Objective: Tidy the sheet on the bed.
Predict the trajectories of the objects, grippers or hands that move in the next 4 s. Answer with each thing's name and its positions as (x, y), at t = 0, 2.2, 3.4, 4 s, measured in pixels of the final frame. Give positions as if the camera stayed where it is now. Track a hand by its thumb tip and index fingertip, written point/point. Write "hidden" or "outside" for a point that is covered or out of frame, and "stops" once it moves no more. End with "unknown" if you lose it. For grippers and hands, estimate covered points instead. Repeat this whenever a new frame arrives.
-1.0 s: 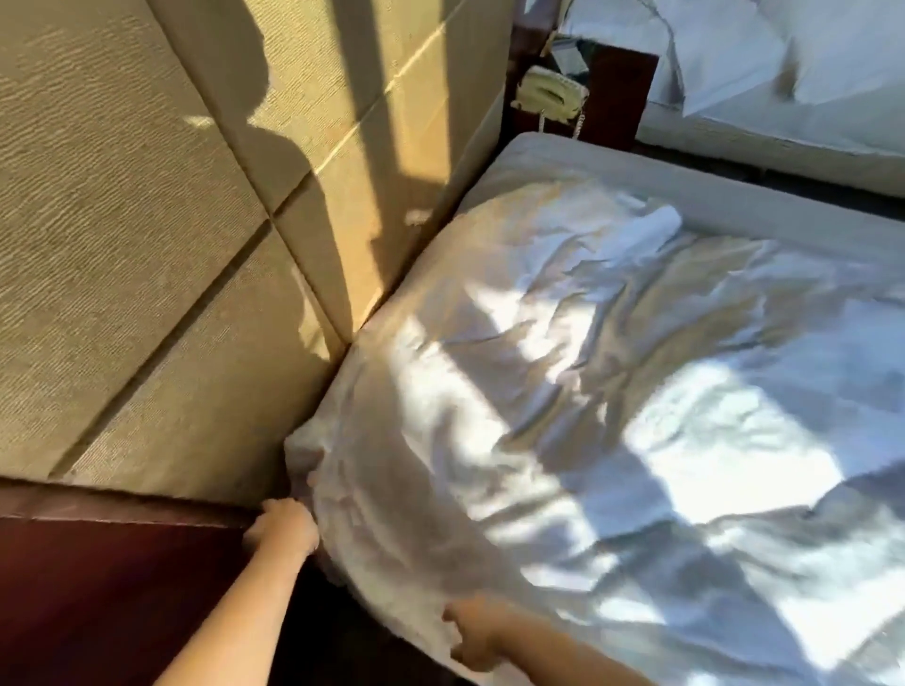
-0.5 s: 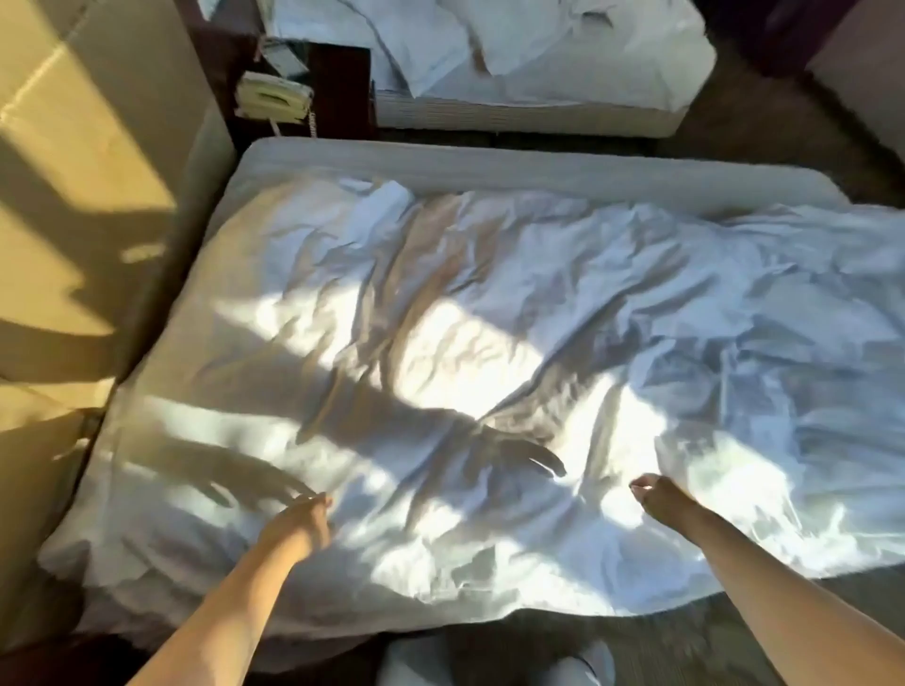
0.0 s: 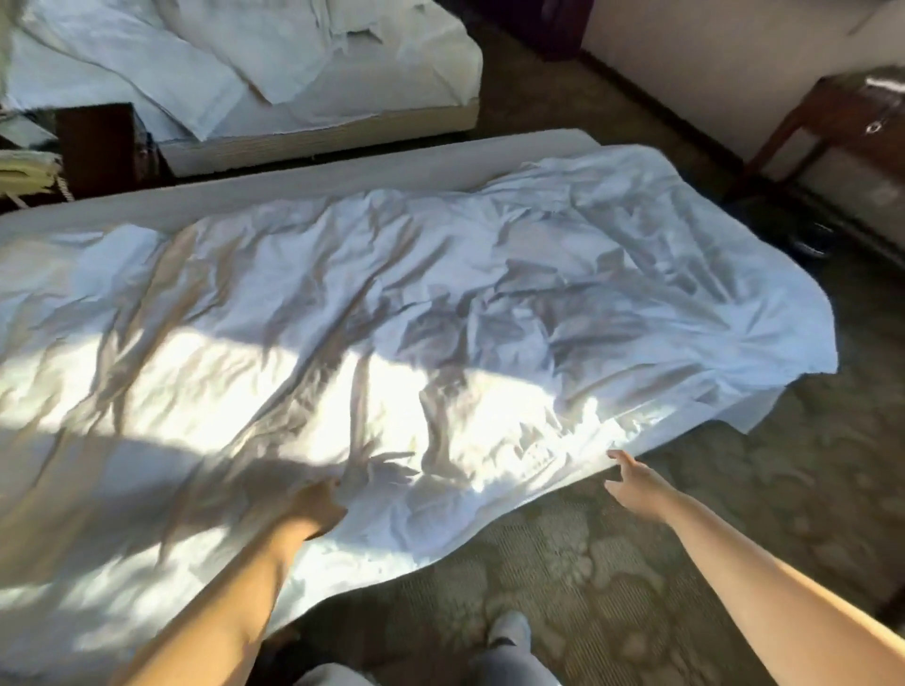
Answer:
white quilt: (396, 354) (578, 330) (620, 303) (607, 290)
left hand: (343, 499)/(334, 476) (649, 498)/(635, 498) (686, 387)/(681, 388) (726, 319)/(725, 300)
right hand: (605, 479)/(609, 449) (737, 415)/(713, 419) (825, 303)/(831, 302) (792, 292)/(781, 271)

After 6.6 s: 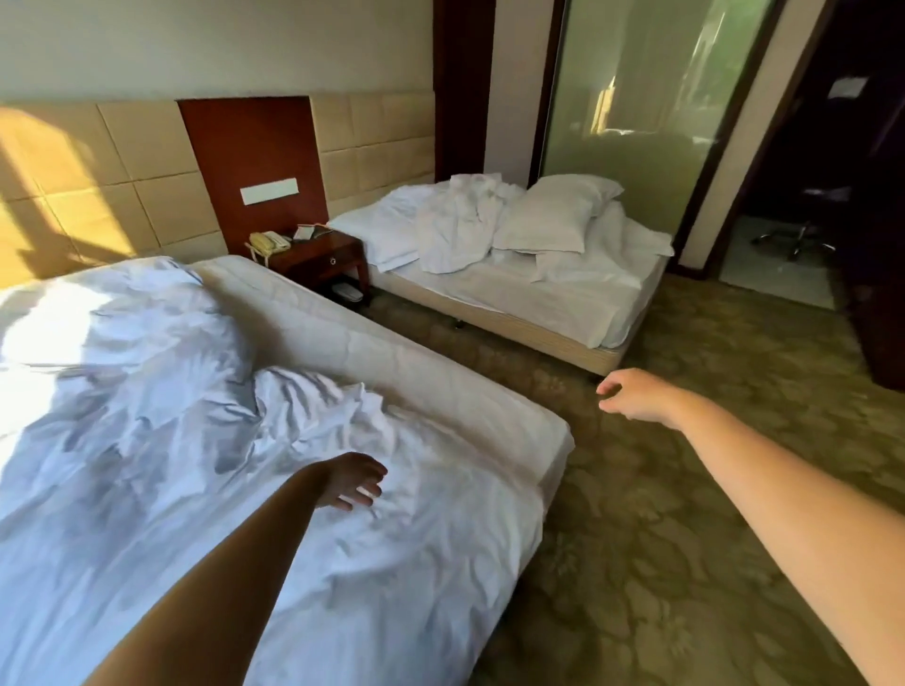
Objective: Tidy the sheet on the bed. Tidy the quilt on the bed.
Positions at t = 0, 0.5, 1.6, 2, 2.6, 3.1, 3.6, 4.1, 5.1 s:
white quilt: (212, 467) (212, 467) (212, 467) (212, 467) (212, 467) (212, 467) (212, 467) (123, 294) (174, 266)
left hand: (376, 474)/(385, 480) (444, 440)/(448, 443) (413, 275)/(408, 281) (409, 273)/(406, 276) (299, 208)/(298, 212) (254, 207)/(254, 209) (242, 237)/(239, 244) (204, 298)/(179, 294) (247, 262)/(231, 270)
right hand: (596, 401)/(594, 393) (591, 335)/(581, 334) (454, 198)/(437, 192) (404, 180)/(387, 177) (322, 158)/(306, 156) (267, 163)/(250, 160) (234, 210)/(232, 218) (196, 285)/(158, 269) (188, 234)/(180, 239)

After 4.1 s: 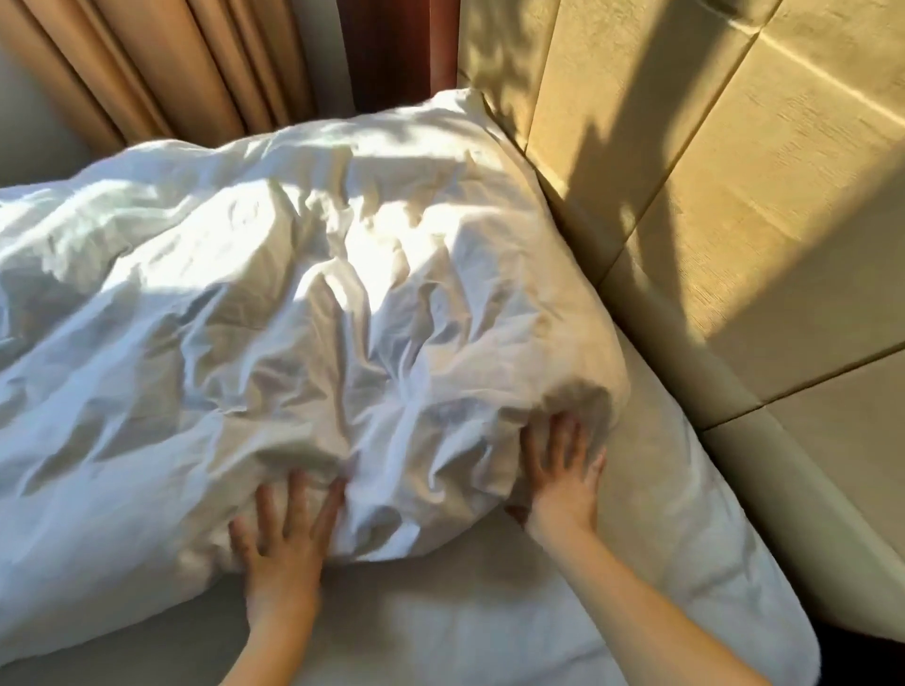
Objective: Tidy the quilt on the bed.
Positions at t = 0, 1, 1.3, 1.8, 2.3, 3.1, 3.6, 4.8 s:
white quilt: (283, 339) (264, 488) (169, 385) (169, 385) (169, 385) outside outside outside
left hand: (297, 557)/(336, 479) outside outside unknown
right hand: (501, 516)/(541, 409) (769, 529)/(749, 484) (558, 562)/(501, 530) outside outside outside unknown

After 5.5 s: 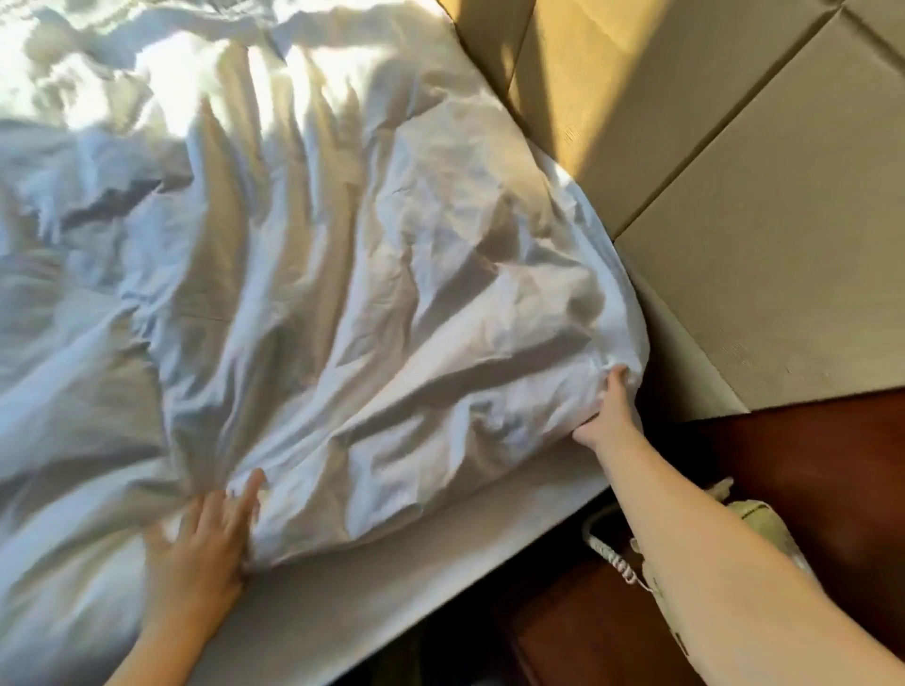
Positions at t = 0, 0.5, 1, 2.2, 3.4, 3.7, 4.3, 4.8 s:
white quilt: (297, 297) (279, 286) (22, 371) outside outside hidden hidden hidden
left hand: (233, 586)/(248, 509) (271, 521)/(292, 483) (199, 581)/(205, 527) unknown

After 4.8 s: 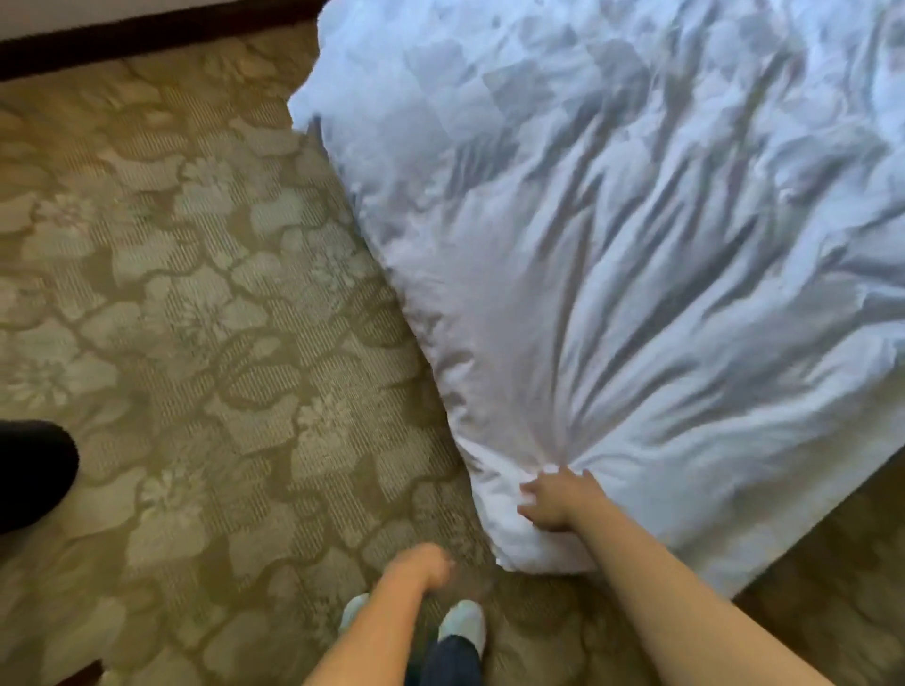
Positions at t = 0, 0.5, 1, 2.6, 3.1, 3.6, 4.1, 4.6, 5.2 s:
white quilt: (636, 255) (705, 214) (705, 214) (705, 214) (705, 214) (728, 199) (705, 190) (712, 184) (839, 135)
left hand: (449, 544)/(446, 565) (341, 311)/(349, 324) outside outside outside outside outside outside outside
right hand: (505, 496)/(520, 475) (641, 356)/(636, 331) outside outside outside outside/(663, 3) outside outside outside

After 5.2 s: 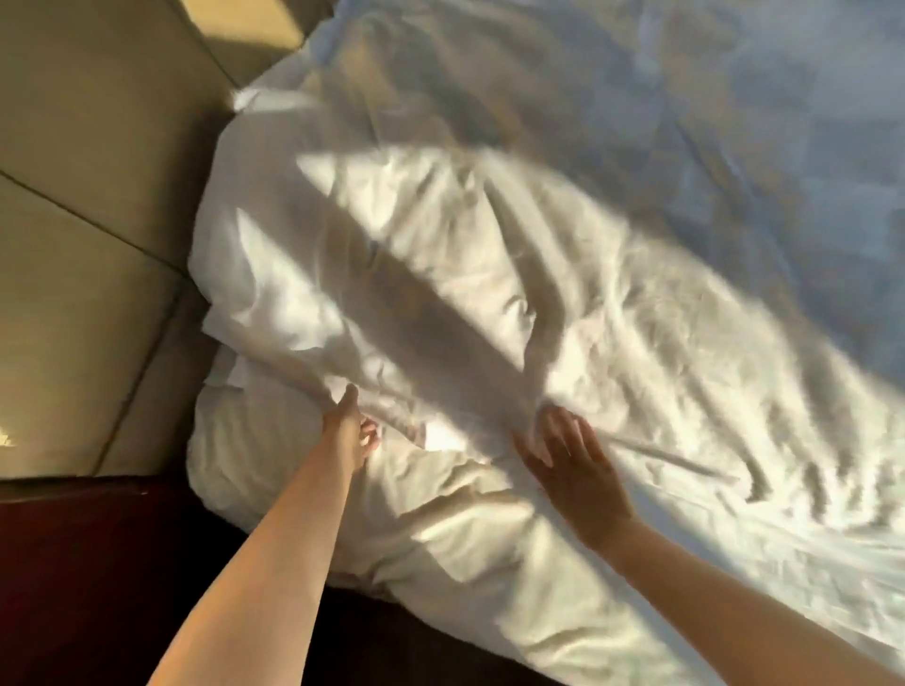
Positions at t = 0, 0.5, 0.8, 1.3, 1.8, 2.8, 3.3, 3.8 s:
white quilt: (566, 269) (515, 244) (494, 252) (490, 278) (580, 264) outside outside outside
left hand: (354, 381)/(364, 401) (231, 297)/(224, 300) (260, 370)/(273, 375) (185, 393)/(171, 401) (531, 302)/(509, 263) outside outside outside
right hand: (553, 457)/(528, 427) (424, 388)/(425, 379) (423, 437)/(403, 395) (415, 487)/(380, 467) (651, 326)/(634, 293) outside outside outside

